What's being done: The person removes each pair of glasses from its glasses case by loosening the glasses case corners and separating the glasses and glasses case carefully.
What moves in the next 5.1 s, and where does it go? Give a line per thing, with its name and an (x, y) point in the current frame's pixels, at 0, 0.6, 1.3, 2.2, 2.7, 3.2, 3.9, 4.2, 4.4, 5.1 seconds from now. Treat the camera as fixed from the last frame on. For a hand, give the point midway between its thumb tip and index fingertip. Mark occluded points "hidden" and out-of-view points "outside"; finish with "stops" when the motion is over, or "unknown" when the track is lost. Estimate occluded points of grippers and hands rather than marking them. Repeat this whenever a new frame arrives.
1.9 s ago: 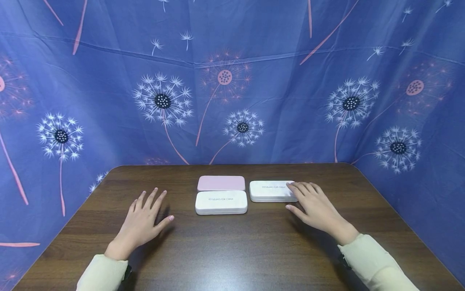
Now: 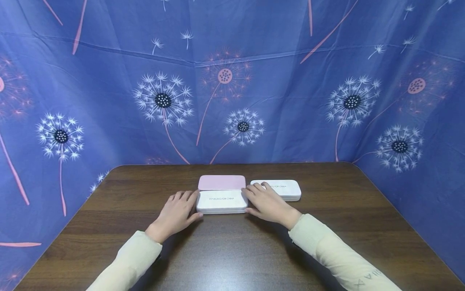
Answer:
white glasses case: (222, 201) (222, 201) (222, 201) (222, 202) (226, 207) (231, 214) (233, 220) stops
left hand: (203, 204) (206, 203) (207, 203) (207, 205) (210, 209) (214, 217) (216, 224) stops
right hand: (247, 201) (243, 202) (242, 202) (244, 204) (248, 208) (253, 216) (256, 223) stops

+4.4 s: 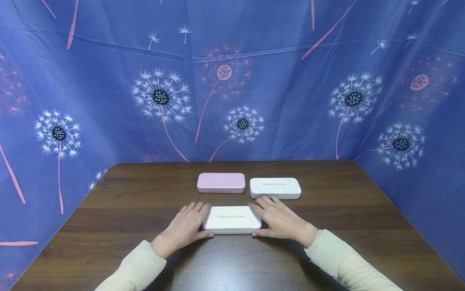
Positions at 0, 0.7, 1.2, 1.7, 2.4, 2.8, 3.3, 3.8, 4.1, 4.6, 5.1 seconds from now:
right hand: (255, 221) (254, 221) (254, 222) (255, 221) (254, 218) (253, 216) (253, 213) (255, 204) (257, 203) (255, 198) (258, 189)

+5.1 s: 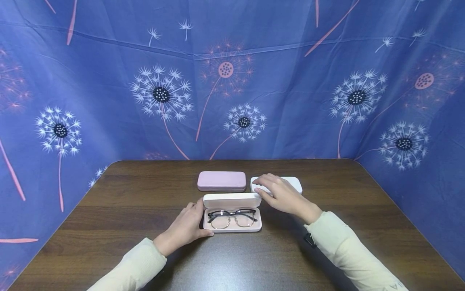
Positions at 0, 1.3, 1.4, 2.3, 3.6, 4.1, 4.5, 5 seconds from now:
right hand: (259, 188) (245, 215) (243, 217) (239, 221) (239, 221) (237, 220) stops

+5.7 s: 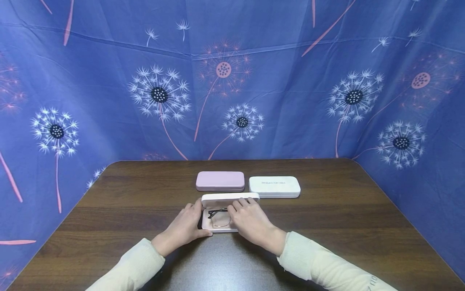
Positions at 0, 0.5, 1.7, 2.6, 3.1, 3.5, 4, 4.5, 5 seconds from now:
black-framed glasses: (228, 217) (233, 216) (268, 213) (284, 211) (284, 211) (282, 211) (279, 211) (289, 209) (289, 209)
right hand: (236, 219) (240, 219) (279, 213) (296, 209) (295, 207) (292, 206) (291, 206) (293, 205) (282, 201)

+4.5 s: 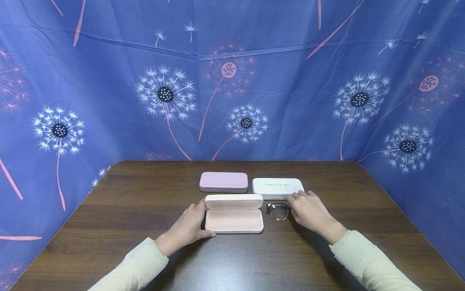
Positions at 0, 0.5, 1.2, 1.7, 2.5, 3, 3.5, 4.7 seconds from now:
right hand: (298, 207) (287, 203) (267, 197) (259, 197) (254, 199) (254, 200) (254, 201) (255, 211)

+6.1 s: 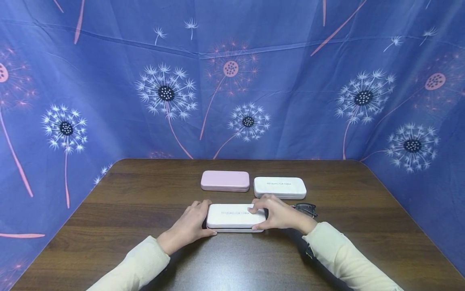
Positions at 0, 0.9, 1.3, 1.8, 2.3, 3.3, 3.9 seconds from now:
white glasses case: (236, 217) (236, 218) (236, 217) (231, 213) (215, 209) (177, 208) (169, 209)
left hand: (217, 220) (218, 221) (218, 221) (213, 217) (198, 213) (161, 212) (152, 212)
right hand: (255, 223) (259, 219) (260, 220) (256, 216) (239, 212) (201, 212) (192, 212)

